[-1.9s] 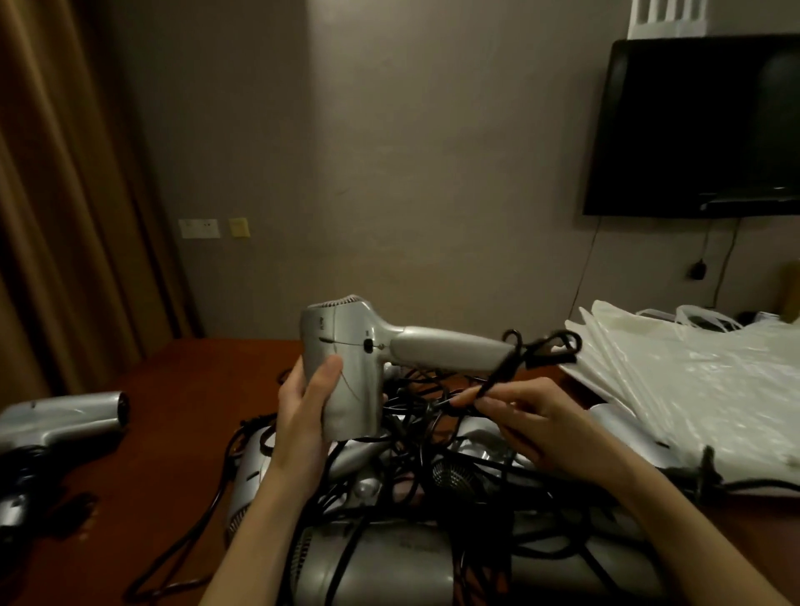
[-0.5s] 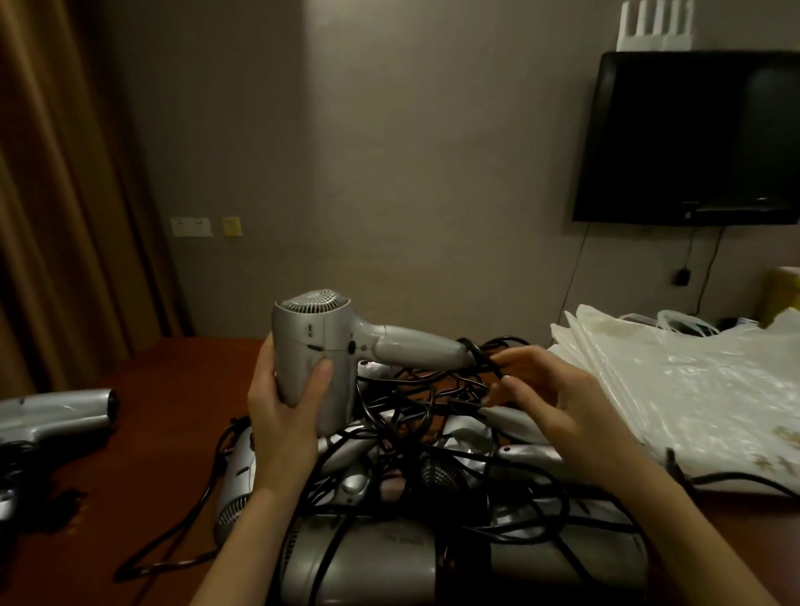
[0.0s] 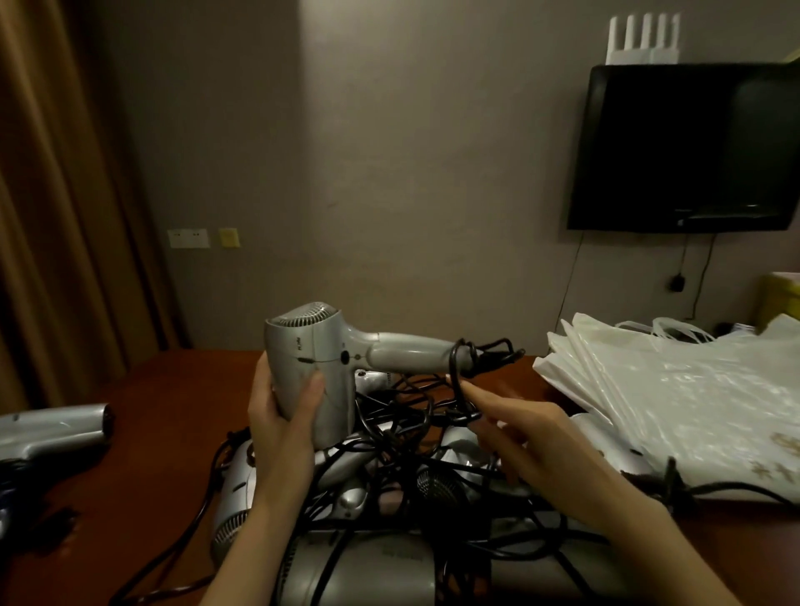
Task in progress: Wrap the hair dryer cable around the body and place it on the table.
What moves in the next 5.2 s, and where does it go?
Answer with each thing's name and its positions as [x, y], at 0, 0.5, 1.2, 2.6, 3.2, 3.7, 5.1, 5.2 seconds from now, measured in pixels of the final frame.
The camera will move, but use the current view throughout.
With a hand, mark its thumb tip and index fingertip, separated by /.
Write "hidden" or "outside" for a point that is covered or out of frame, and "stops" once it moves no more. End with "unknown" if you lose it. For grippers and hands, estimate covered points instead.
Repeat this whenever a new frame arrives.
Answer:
silver hair dryer with black cord: [335, 362] [374, 390] [363, 382] [368, 396] [345, 380] [330, 374] [312, 360] [271, 355]
left hand: [320, 373]/[306, 337] [350, 398]/[369, 371] [349, 389]/[339, 349] [353, 395]/[361, 364] [327, 385]/[321, 352] [310, 378]/[297, 343] [279, 354]/[319, 374] [237, 351]/[275, 367]
right hand: [473, 426]/[452, 376] [513, 455]/[522, 455] [508, 408]/[495, 393] [486, 389]/[506, 420] [483, 403]/[474, 384] [477, 393]/[465, 362] [436, 357]/[434, 354] [394, 342]/[405, 335]

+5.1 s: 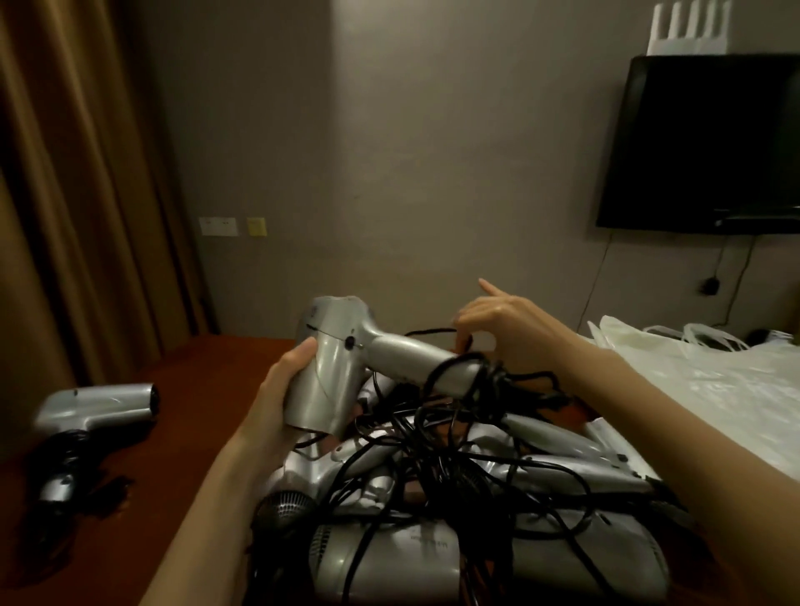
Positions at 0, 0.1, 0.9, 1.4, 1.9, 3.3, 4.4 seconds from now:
silver hair dryer with black cord: [348, 354] [311, 348] [216, 360] [365, 338] [403, 366] [368, 363] [391, 378]
left hand: [321, 348]/[354, 368] [284, 344]/[314, 359] [189, 354]/[213, 355] [344, 334]/[364, 339] [389, 365]/[397, 357] [353, 365]/[355, 348] [375, 384]/[384, 363]
right hand: [465, 355]/[463, 352] [425, 339]/[436, 333] [350, 316]/[354, 345] [475, 362]/[456, 377] [513, 387]/[516, 396] [487, 416]/[471, 378] [505, 363]/[537, 373]

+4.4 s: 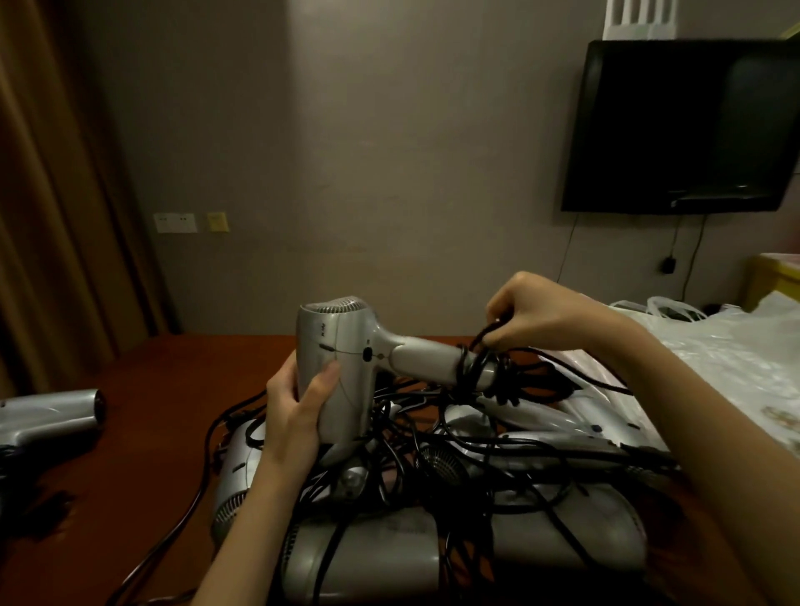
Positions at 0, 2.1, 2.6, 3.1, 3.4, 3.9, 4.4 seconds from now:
silver hair dryer with black cord: [359, 362] [332, 347] [341, 356] [347, 359] [355, 363] [325, 349] [339, 349]
left hand: [340, 367]/[350, 347] [314, 361]/[343, 348] [319, 363]/[329, 336] [326, 363]/[325, 336] [335, 356]/[335, 335] [315, 353]/[309, 332] [316, 361]/[324, 337]
right hand: [478, 341]/[510, 348] [456, 346]/[446, 360] [437, 321]/[425, 327] [486, 343]/[514, 341] [436, 296]/[443, 330] [410, 350]/[401, 386] [423, 385]/[449, 403]

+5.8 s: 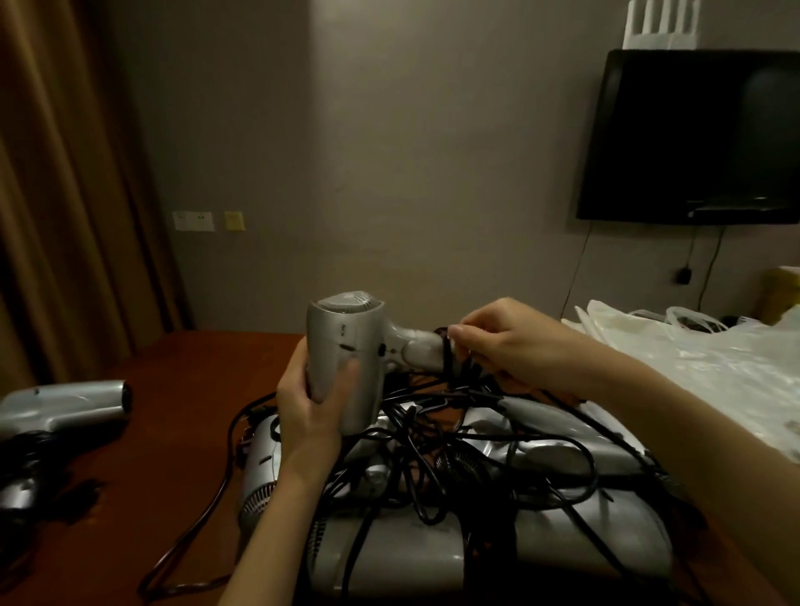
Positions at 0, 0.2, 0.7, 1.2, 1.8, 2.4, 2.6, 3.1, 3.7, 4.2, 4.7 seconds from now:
silver hair dryer with black cord: [369, 356] [351, 348] [349, 344] [374, 357] [391, 372] [373, 361] [370, 357] [361, 353] [375, 357] [394, 375] [385, 371]
left hand: [366, 357]/[356, 335] [341, 353]/[338, 331] [333, 343]/[333, 324] [350, 358]/[374, 347] [378, 365]/[374, 341] [364, 360]/[364, 342] [358, 356]/[358, 342] [347, 349]/[348, 342] [356, 354]/[364, 345] [375, 373]/[387, 357] [372, 362]/[375, 346]
right hand: [445, 327]/[459, 368] [431, 352]/[427, 397] [426, 368]/[436, 420] [435, 413]/[461, 435] [460, 324]/[464, 357] [441, 376]/[431, 415] [435, 380]/[413, 403] [435, 385]/[404, 415] [462, 393]/[486, 411] [492, 346]/[498, 374] [475, 325]/[509, 370]

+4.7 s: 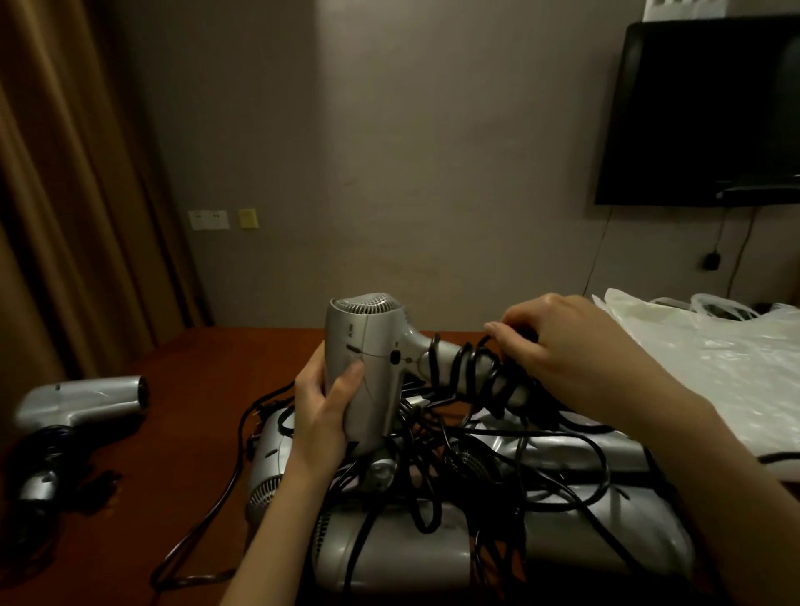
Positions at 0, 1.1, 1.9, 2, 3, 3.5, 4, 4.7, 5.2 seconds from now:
silver hair dryer with black cord: [386, 365] [332, 329] [379, 356] [383, 359] [370, 350] [359, 342] [334, 333] [373, 361] [148, 346]
left hand: [371, 356]/[377, 339] [311, 333]/[312, 317] [354, 358]/[378, 350] [354, 359]/[380, 352] [359, 351]/[362, 330] [355, 350]/[343, 320] [316, 327]/[326, 324] [344, 337]/[372, 364] [158, 310]/[192, 346]
right hand: [479, 316]/[515, 363] [413, 353]/[392, 315] [502, 400]/[504, 406] [489, 386]/[514, 396] [497, 317]/[484, 332] [483, 327]/[460, 307] [430, 375]/[426, 368] [482, 335]/[458, 370] [248, 346]/[250, 362]

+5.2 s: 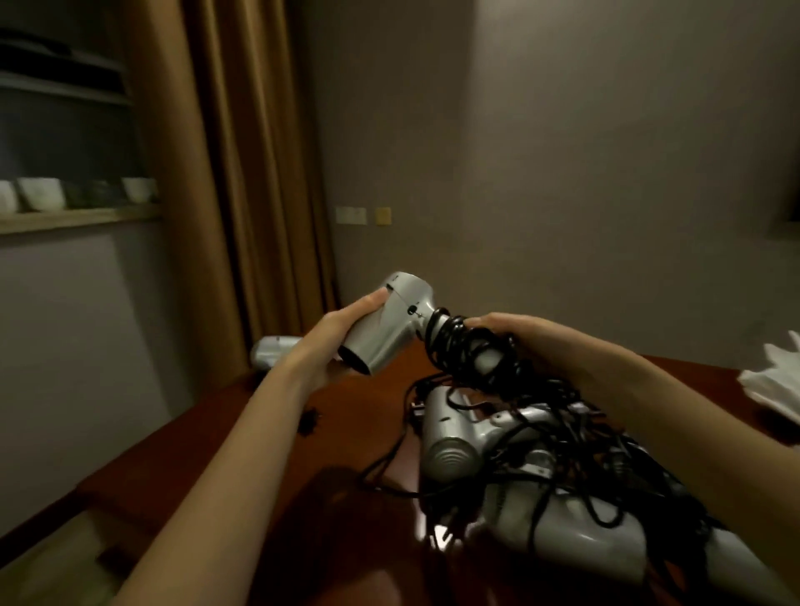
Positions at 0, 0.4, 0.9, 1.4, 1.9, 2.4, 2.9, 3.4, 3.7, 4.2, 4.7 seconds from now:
silver hair dryer with black cord: [402, 319] [338, 312] [321, 327] [335, 338] [344, 333] [353, 329] [379, 325] stops
silver hair dryer with black cord: [533, 360] [533, 360] [533, 360] [533, 360] [533, 360] [533, 360] [514, 354] [518, 357] [507, 335] [550, 250] [495, 218]
left hand: [392, 292]/[399, 322] [298, 351]/[276, 335] [344, 351]/[357, 358] [356, 383]/[356, 370] [357, 375]/[341, 347] [360, 369]/[360, 351] [524, 367]/[510, 386] [507, 356]/[499, 372] [461, 323]/[454, 337] [507, 293]/[522, 305] [490, 279]/[492, 289]
right hand: [448, 329]/[448, 343] [379, 326]/[372, 342] [345, 363]/[360, 340] [352, 375]/[366, 343] [360, 361]/[368, 351] [375, 353]/[377, 361] [522, 360]/[519, 362] [559, 372]/[556, 360] [553, 362]/[574, 339] [578, 268]/[565, 286] [570, 369]/[574, 375]

